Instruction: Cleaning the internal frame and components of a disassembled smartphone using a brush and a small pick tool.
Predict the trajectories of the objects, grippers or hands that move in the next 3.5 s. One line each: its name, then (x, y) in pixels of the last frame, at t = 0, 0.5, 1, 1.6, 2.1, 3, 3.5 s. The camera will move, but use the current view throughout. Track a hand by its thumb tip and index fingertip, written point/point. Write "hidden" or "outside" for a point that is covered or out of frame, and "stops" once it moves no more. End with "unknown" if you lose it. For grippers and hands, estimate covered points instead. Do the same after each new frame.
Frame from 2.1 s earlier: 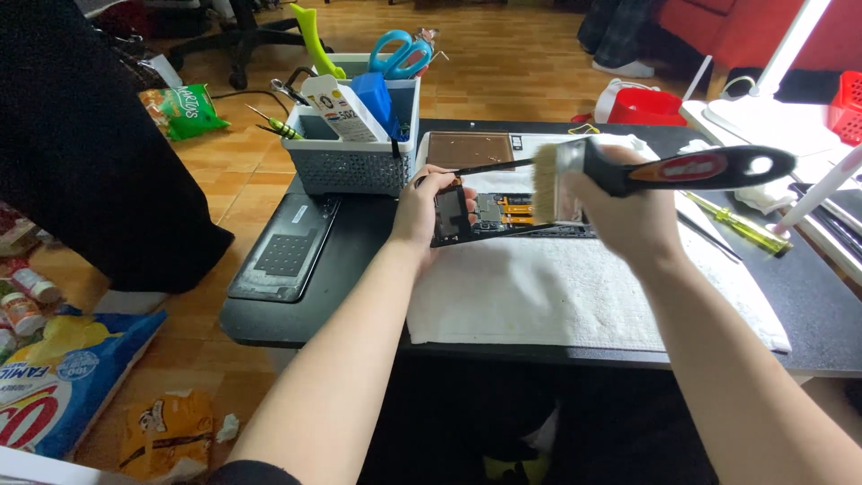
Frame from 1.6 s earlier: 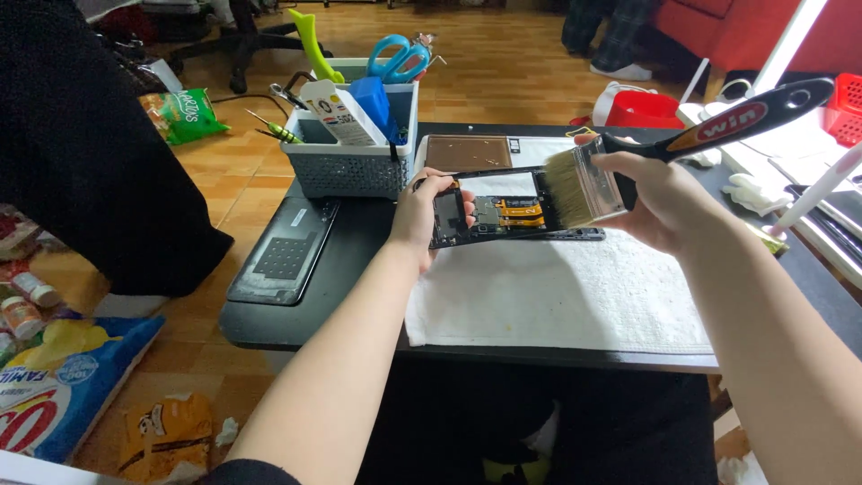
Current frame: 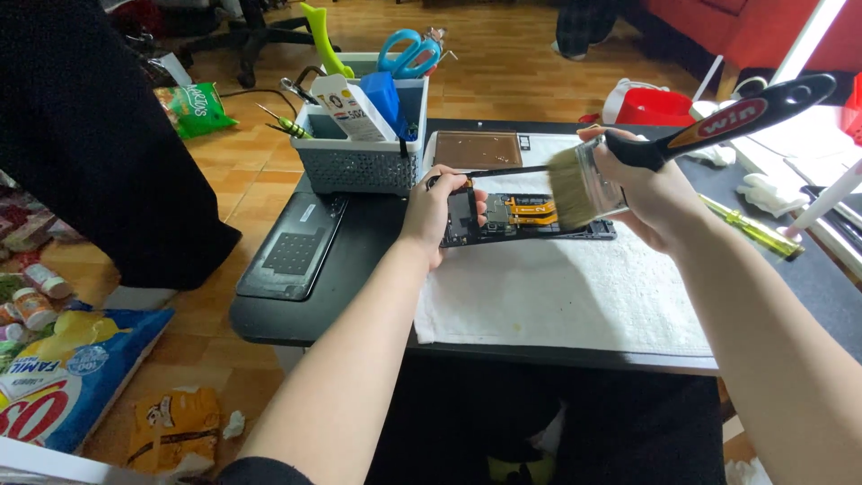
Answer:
black phone inner frame: (512, 205) (512, 198) (513, 190) (508, 182) (509, 179) (500, 166) (492, 165)
wide paintbrush with black handle: (671, 145) (695, 133) (759, 153) (640, 190) (644, 205) (672, 162) (583, 171)
left hand: (464, 174)/(467, 177) (460, 177)/(458, 181) (452, 174)/(454, 179) (450, 174)/(458, 179) (449, 174)/(459, 178) (447, 163)/(450, 164) (439, 164)/(442, 164)
right hand: (592, 147)/(580, 132) (628, 135)/(618, 120) (747, 121)/(719, 116) (641, 151)/(562, 140) (649, 170)/(583, 172) (615, 146)/(618, 146) (512, 185)/(511, 174)

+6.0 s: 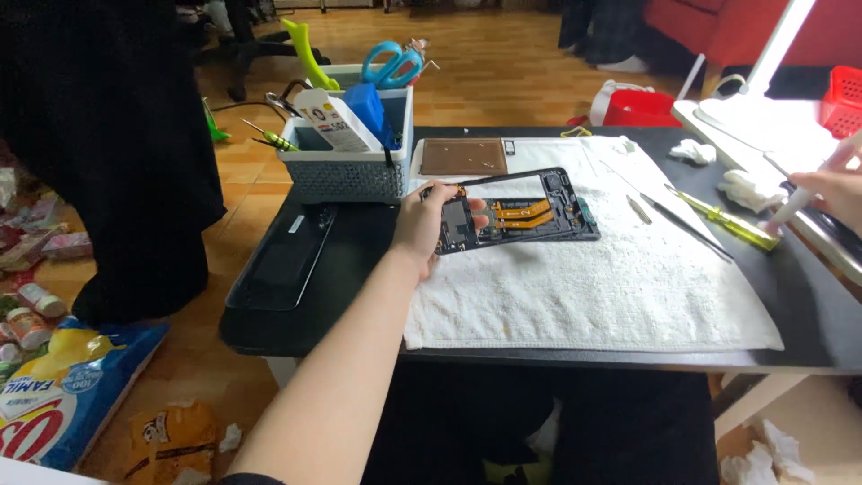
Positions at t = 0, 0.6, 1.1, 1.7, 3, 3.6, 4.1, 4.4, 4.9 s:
lilac toothbrush: (816, 182) (768, 163) (703, 138) (528, 254) (500, 259) (520, 248) (521, 255) (523, 264) (545, 265)
left hand: (456, 187)/(459, 195) (422, 162)/(470, 179) (460, 178)/(460, 185) (454, 178)/(464, 181) (394, 169)/(455, 190) (377, 166)/(453, 185) (375, 166)/(455, 185) (381, 164)/(458, 187) (374, 168)/(446, 187)
right hand: (790, 174)/(821, 155) (818, 174)/(805, 193) (700, 106)/(688, 100) (503, 241)/(507, 214) (474, 237)/(456, 221) (497, 223)/(469, 219) (494, 239)/(469, 233) (499, 245)/(475, 237) (522, 243)/(496, 235)

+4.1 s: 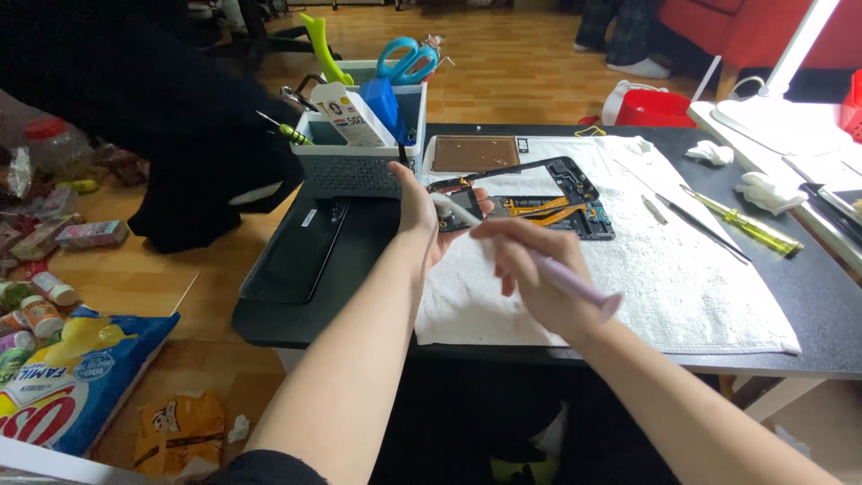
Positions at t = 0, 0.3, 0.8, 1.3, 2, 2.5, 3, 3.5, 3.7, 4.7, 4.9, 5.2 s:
lilac toothbrush: (531, 255) (532, 264) (555, 265) (527, 282) (529, 294) (586, 269) (642, 244) (629, 214) (621, 213) (578, 231) (530, 234) (528, 233)
left hand: (383, 164)/(463, 183) (389, 162)/(465, 185) (382, 166)/(453, 186) (378, 167)/(460, 180) (380, 169)/(451, 180) (386, 174)/(443, 184) (395, 174)/(439, 186) (399, 173)/(446, 186) (402, 170)/(454, 186) (400, 169)/(457, 184) stops
right hand: (502, 238)/(477, 232) (508, 244)/(483, 236) (531, 243)/(504, 235) (506, 259)/(480, 252) (516, 271)/(485, 258) (564, 248)/(535, 238) (622, 218)/(594, 202) (608, 192)/(593, 176) (603, 193)/(583, 186) (559, 191)/(549, 184) (513, 204)/(504, 197) (504, 208)/(496, 200)

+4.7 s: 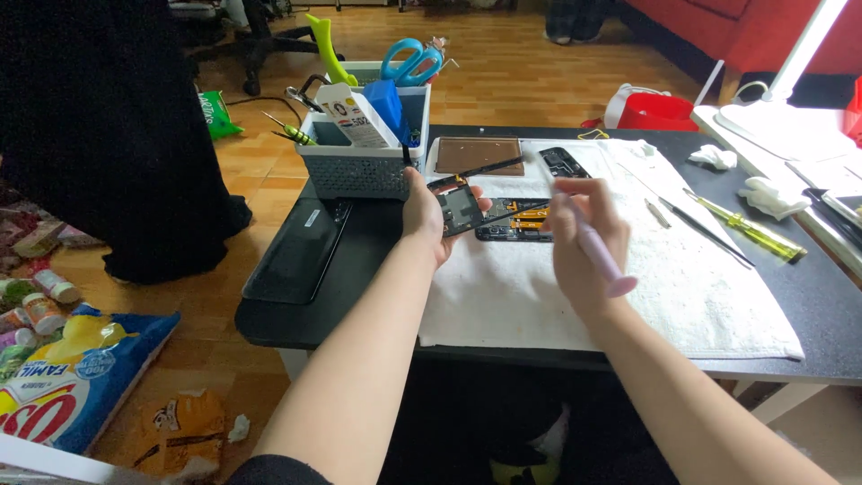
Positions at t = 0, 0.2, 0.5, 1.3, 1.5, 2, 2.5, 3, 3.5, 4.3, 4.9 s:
lilac toothbrush: (582, 232) (533, 235) (531, 234) (632, 234) (626, 229) (652, 247) (600, 234) (492, 255) (514, 283) (533, 275) (590, 233)
left hand: (402, 169)/(460, 184) (403, 171)/(461, 184) (405, 168)/(464, 183) (403, 170)/(455, 185) (401, 173)/(454, 185) (403, 169)/(452, 181) (454, 169)/(462, 185) (417, 175)/(459, 187) (408, 165)/(456, 186) (395, 164)/(453, 185) (392, 168)/(455, 182)
right hand: (562, 192)/(553, 184) (516, 205)/(507, 198) (507, 208)/(500, 201) (610, 208)/(593, 191) (609, 202)/(597, 195) (624, 220)/(615, 216) (572, 208)/(562, 192) (468, 225)/(459, 219) (482, 261)/(474, 243) (503, 257)/(488, 246) (583, 210)/(545, 213)

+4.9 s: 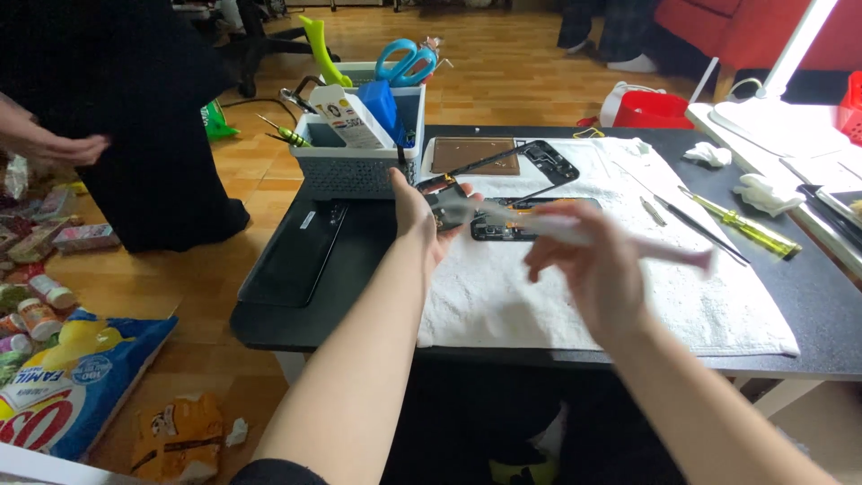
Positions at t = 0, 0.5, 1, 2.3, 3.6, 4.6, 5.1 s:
black phone inner frame: (500, 185) (504, 193) (505, 197) (491, 181) (477, 166) stops
lilac toothbrush: (586, 234) (851, 202) hidden (834, 211) (564, 233) (578, 230) (582, 232)
left hand: (389, 171)/(452, 184) (409, 167)/(460, 184) (408, 168)/(453, 188) (408, 163)/(458, 179) (380, 173)/(441, 172) stops
right hand: (579, 212)/(541, 215) (778, 254)/(856, 135) unknown

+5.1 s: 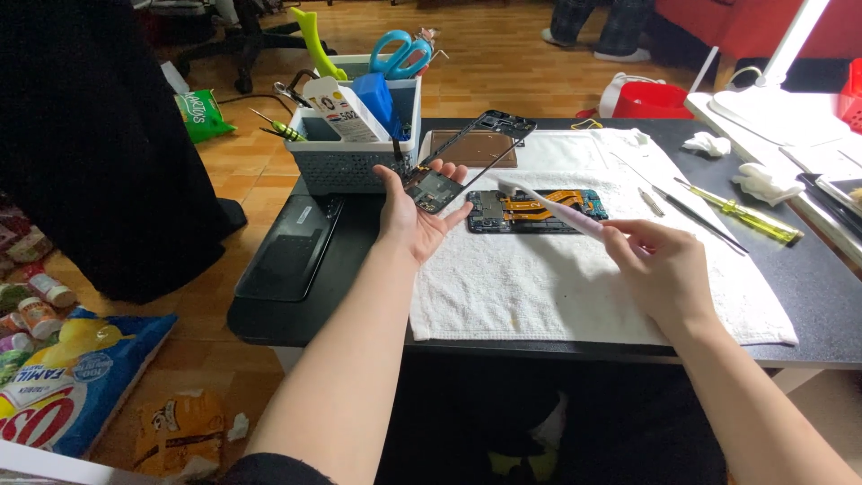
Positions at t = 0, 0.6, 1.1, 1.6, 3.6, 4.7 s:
black phone inner frame: (471, 160) (472, 161) (471, 160) (476, 162) (472, 160) (557, 167)
lilac toothbrush: (579, 220) (555, 233) (587, 229) (667, 219) hidden (860, 256)
left hand: (373, 166)/(437, 162) (373, 167)/(435, 162) (372, 166)/(436, 162) (376, 163)/(440, 164) (394, 149)/(445, 154) (487, 126)/(500, 149)
right hand: (606, 237)/(598, 231) (604, 246)/(593, 247) (637, 247)/(627, 248) (707, 245)/(698, 235) unknown

